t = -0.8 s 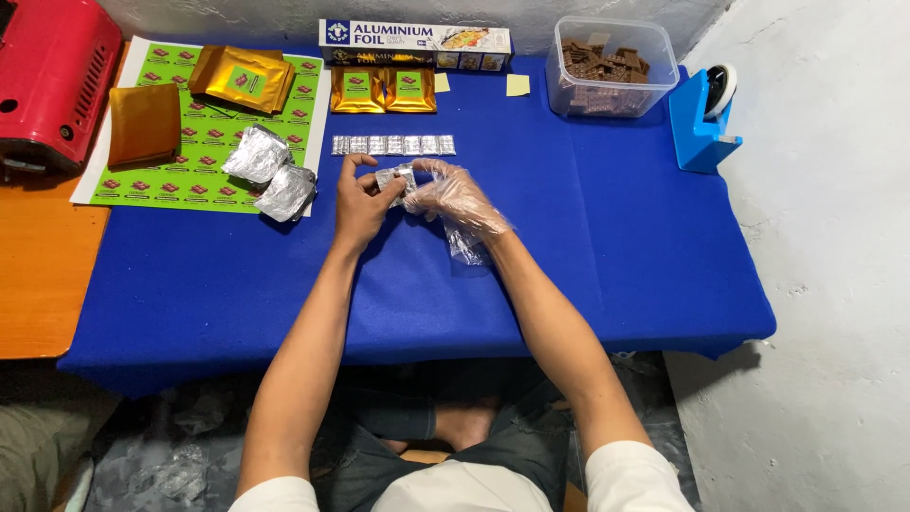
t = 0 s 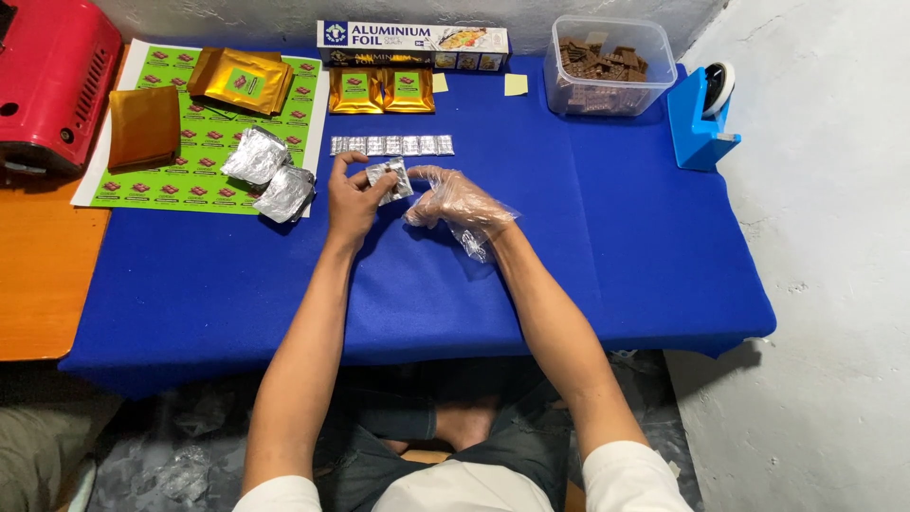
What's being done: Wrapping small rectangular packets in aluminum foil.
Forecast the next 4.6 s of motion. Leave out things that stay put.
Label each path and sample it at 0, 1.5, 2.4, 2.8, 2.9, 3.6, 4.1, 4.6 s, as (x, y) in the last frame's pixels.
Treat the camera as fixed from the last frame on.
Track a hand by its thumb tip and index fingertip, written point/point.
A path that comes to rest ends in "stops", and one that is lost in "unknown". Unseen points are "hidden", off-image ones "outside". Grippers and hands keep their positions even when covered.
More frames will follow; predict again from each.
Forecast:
small foil wrapper with chocolate piece: (390, 181) (403, 195) (406, 200) (407, 199) (406, 200) (394, 185) (391, 184) (373, 174)
left hand: (394, 176)/(364, 157) (410, 194)/(384, 168) (408, 200)/(385, 171) (413, 199)/(390, 169) (415, 200)/(392, 170) (401, 186)/(376, 162) (399, 183)/(373, 160) (383, 171)/(355, 154)
right hand: (409, 219)/(405, 176) (413, 171)/(429, 140) (433, 159)/(443, 135) (408, 190)/(411, 147) (412, 190)/(410, 148) (403, 197)/(410, 154) (396, 206)/(403, 159) (399, 220)/(401, 165)

